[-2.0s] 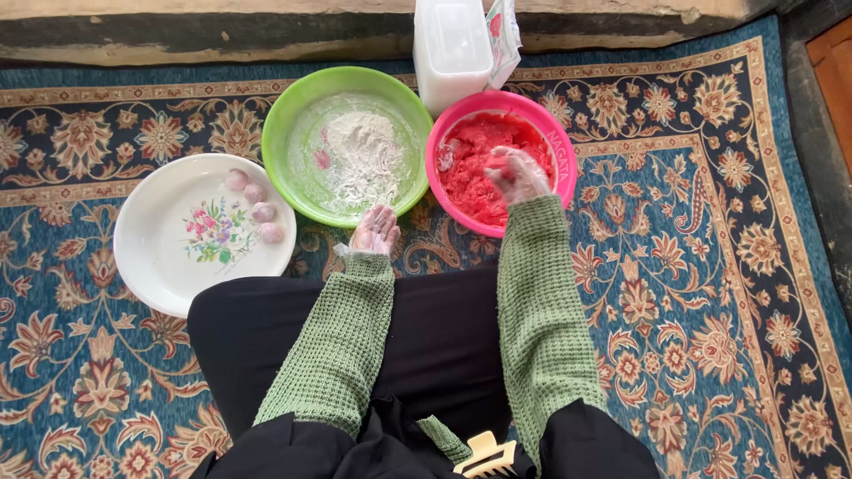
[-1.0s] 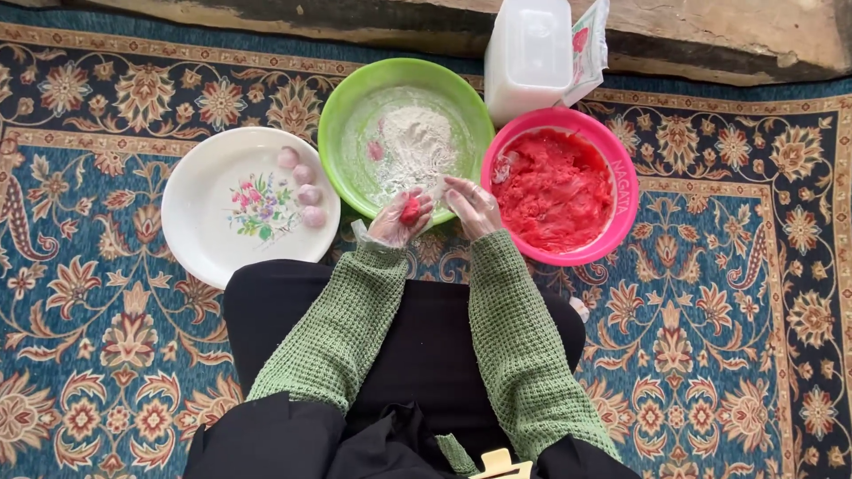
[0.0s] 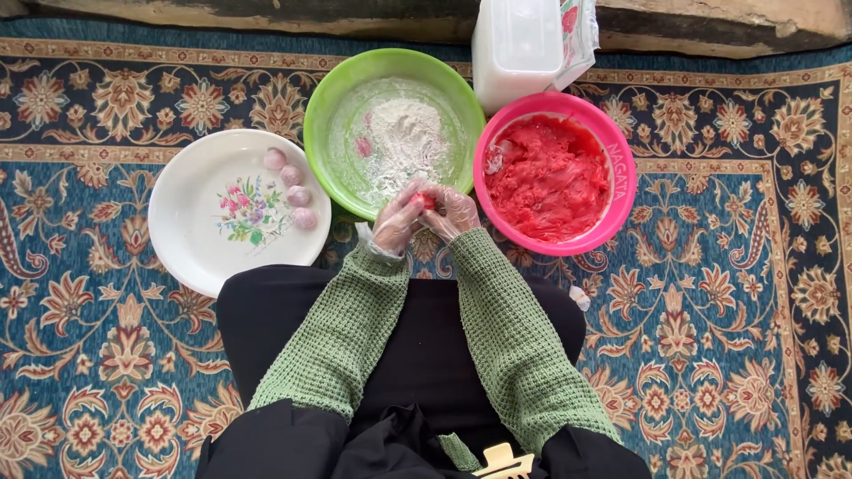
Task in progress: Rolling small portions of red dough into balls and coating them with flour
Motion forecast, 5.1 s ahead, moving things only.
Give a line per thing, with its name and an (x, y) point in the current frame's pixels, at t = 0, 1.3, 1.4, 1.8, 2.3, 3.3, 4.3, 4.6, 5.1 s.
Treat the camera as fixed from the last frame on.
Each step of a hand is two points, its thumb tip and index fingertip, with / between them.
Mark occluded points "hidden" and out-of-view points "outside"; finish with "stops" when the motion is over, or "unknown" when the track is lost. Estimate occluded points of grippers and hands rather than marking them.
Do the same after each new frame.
left hand: (424, 199)/(422, 179) (414, 199)/(410, 199) (412, 198)/(410, 201) (407, 194)/(405, 196) (429, 194)/(425, 193) (420, 197)/(431, 210) (418, 197)/(410, 194) (410, 196)/(406, 195) (423, 191)/(423, 185)
right hand: (414, 202)/(418, 188) (429, 202)/(430, 186) (432, 203)/(432, 188) (436, 199)/(439, 190) (425, 197)/(434, 182) (413, 205)/(417, 176) (441, 197)/(441, 187) (452, 191)/(453, 184) (424, 204)/(417, 191)

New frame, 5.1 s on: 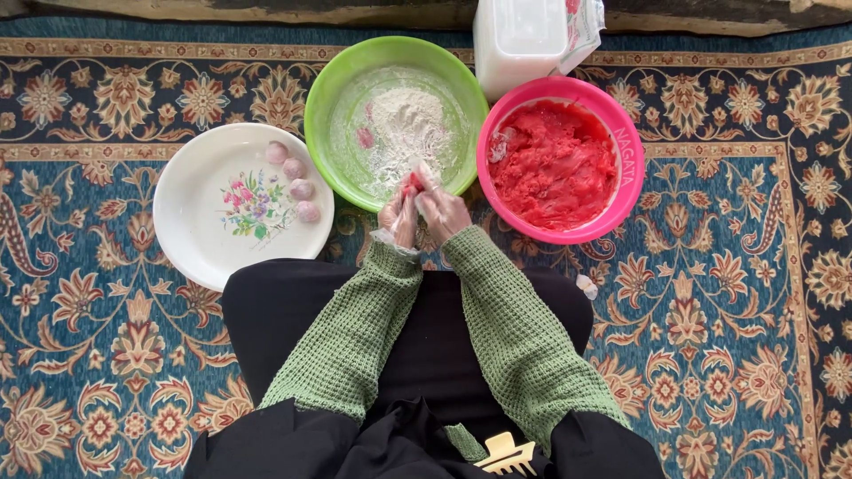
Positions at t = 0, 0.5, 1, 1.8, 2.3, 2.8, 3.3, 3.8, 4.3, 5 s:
small piece of red dough: (414, 184) (412, 187) (424, 194) (433, 191) (402, 185) (422, 197) (425, 190) (422, 182) (403, 178) (418, 191)
left hand: (419, 184)/(419, 177) (418, 184)/(413, 178) (425, 193)/(421, 189) (417, 192)/(412, 194) (392, 182)/(402, 171) (421, 194)/(415, 191) (418, 190)/(415, 185) (420, 188)/(420, 176) (405, 182)/(398, 175) (419, 190)/(414, 188)
right hand: (418, 198)/(412, 184) (405, 196)/(412, 166) (424, 199)/(429, 190) (448, 180)/(450, 179) (426, 215)/(401, 179) (415, 197)/(416, 181) (438, 184)/(440, 177) (436, 181)/(444, 162) (426, 178)/(415, 159) (425, 187)/(424, 180)

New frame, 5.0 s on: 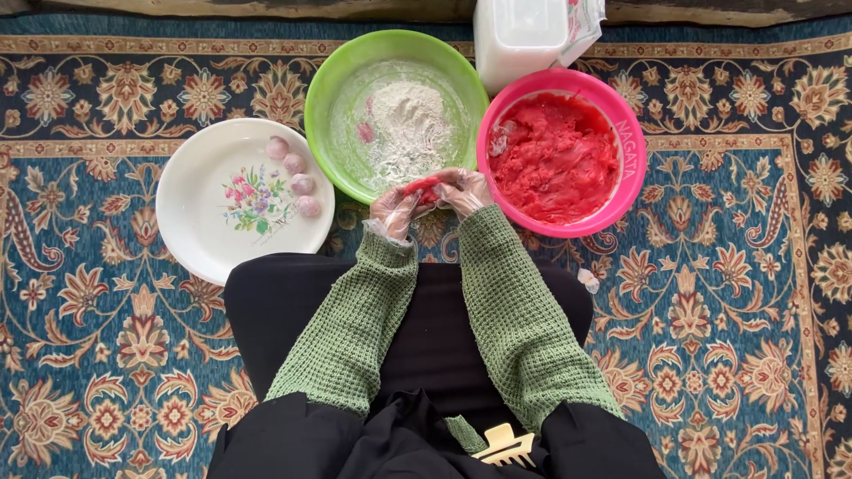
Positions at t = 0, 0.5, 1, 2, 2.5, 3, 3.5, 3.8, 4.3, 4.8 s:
small piece of red dough: (422, 186) (426, 179) (407, 174) (417, 184) (409, 173) (425, 193) (439, 187) (423, 187) (409, 191) (412, 185)
left hand: (424, 186)/(418, 184) (422, 175)/(420, 172) (412, 183)/(402, 172) (415, 182)/(412, 179) (430, 194)/(411, 168) (420, 194)/(420, 189) (446, 191)/(445, 191) (416, 187)/(417, 188) (405, 179)/(413, 184) (400, 175)/(428, 170)
right hand: (429, 183)/(429, 175) (448, 173)/(448, 160) (427, 181)/(426, 154) (432, 190)/(430, 190) (421, 190)/(410, 193) (415, 193)/(416, 177) (436, 172)/(436, 172) (415, 185)/(415, 168) (406, 178)/(401, 174) (405, 191)/(400, 178)

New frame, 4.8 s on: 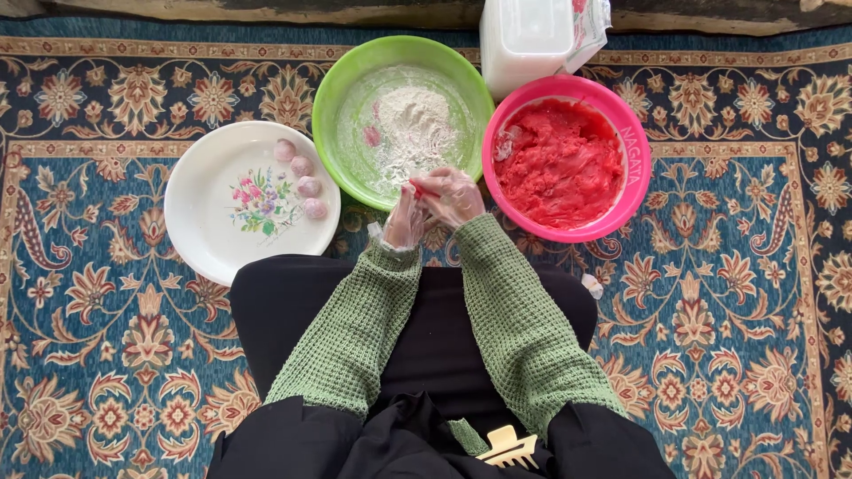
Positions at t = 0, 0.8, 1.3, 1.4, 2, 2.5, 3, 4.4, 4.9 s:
left hand: (407, 178)/(434, 174) (394, 172)/(408, 172) (423, 179)/(405, 162) (419, 180)/(403, 164) (419, 187)/(411, 178) (413, 182)/(405, 179) (397, 183)/(397, 176) (414, 189)/(407, 188) (409, 186)/(414, 180)
right hand: (411, 195)/(406, 182) (411, 187)/(416, 164) (414, 190)/(423, 171) (420, 181)/(427, 167) (416, 196)/(419, 182) (440, 178)/(441, 171) (441, 179)/(442, 158) (437, 188)/(438, 179) (430, 188)/(428, 177)

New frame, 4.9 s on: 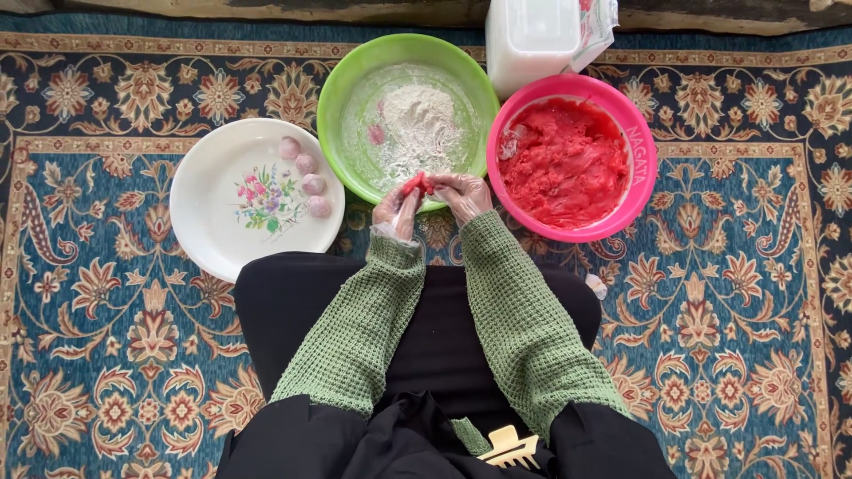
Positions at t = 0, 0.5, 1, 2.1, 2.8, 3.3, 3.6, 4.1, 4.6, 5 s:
small piece of red dough: (417, 184) (420, 185) (431, 189) (399, 180) (436, 193) (417, 189) (409, 190) (406, 183) (420, 184) (419, 189)
left hand: (412, 185)/(416, 179) (430, 187)/(419, 180) (426, 187)/(421, 186) (406, 185)/(405, 177) (443, 199)/(443, 192) (409, 181)/(416, 188) (401, 177)/(414, 186) (398, 181)/(398, 178) (423, 186)/(411, 167) (418, 187)/(409, 184)
right hand: (432, 187)/(431, 176) (426, 179)/(437, 163) (432, 183)/(432, 178) (470, 190)/(410, 175) (432, 180)/(430, 185) (425, 180)/(422, 172) (414, 193)/(413, 182) (424, 173)/(441, 155) (419, 185)/(426, 172) (423, 187)/(425, 178)

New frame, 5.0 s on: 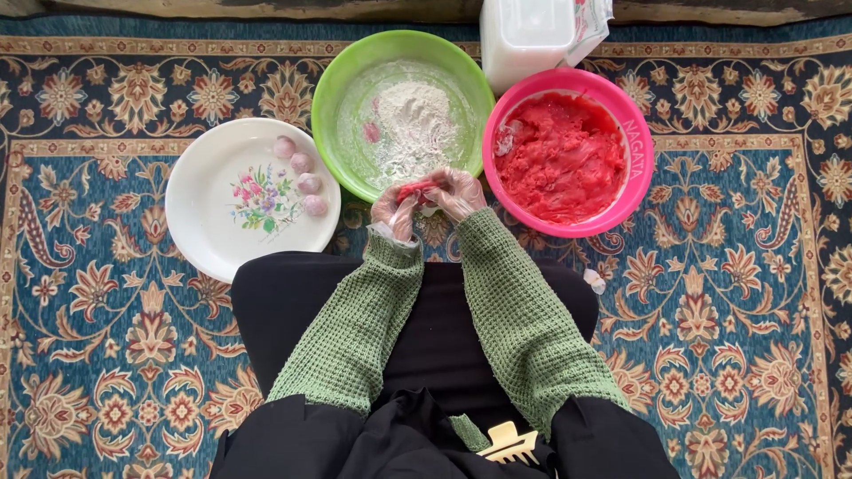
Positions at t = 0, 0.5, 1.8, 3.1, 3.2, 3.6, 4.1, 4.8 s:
small piece of red dough: (417, 188) (422, 187) (417, 187) (410, 174) (406, 179) (423, 189) (437, 185) (402, 188)
left hand: (416, 186)/(407, 183) (408, 185)/(402, 186) (422, 190)/(413, 189) (424, 195)/(412, 181) (420, 182)/(407, 165) (427, 185)/(424, 180) (432, 188)/(427, 190) (406, 179)/(405, 179)
right hand: (421, 185)/(422, 177) (440, 177)/(442, 171) (415, 193)/(418, 181) (434, 199)/(406, 165) (428, 195)/(402, 169) (407, 191)/(410, 182) (444, 168)/(442, 171) (413, 191)/(403, 180)

